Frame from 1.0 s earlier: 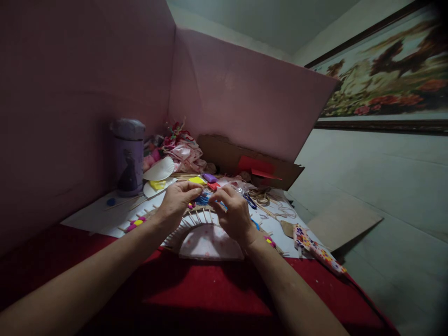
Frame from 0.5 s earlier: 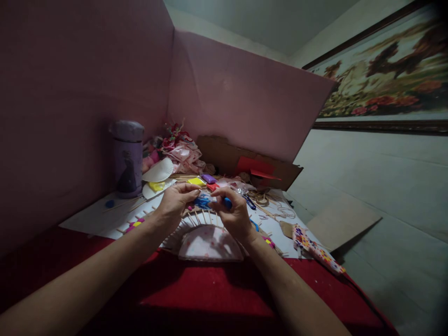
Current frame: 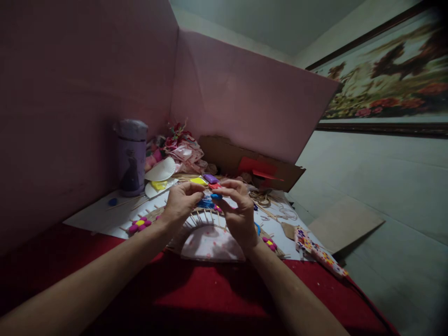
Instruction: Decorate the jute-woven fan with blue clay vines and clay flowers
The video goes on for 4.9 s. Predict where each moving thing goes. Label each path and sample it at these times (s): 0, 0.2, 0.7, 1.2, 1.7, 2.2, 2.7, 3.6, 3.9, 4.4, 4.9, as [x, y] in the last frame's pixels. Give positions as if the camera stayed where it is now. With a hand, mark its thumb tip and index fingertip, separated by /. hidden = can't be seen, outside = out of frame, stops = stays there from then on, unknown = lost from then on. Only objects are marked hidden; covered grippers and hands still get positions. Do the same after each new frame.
small piece of blue clay: [216, 197] [214, 197] [215, 196] [216, 195] [225, 191] [222, 193] [218, 195] [232, 192] [225, 200] [220, 201] hidden
left hand: [208, 193]/[207, 190] [209, 196]/[209, 192] [213, 196]/[209, 191] [212, 196]/[207, 190] [211, 195]/[203, 190] [211, 194]/[203, 191] [209, 196]/[200, 191] [204, 189]/[197, 185] [206, 189]/[199, 185] [215, 195]/[212, 197] [203, 181]/[202, 185]
right hand: [217, 198]/[213, 192] [215, 199]/[210, 192] [216, 198]/[215, 195] [216, 197]/[216, 195] [223, 194]/[223, 192] [220, 197]/[220, 195] [216, 197]/[217, 198] [233, 184]/[231, 188] [209, 201]/[211, 198] [214, 203]/[210, 198] [214, 206]/[212, 204]

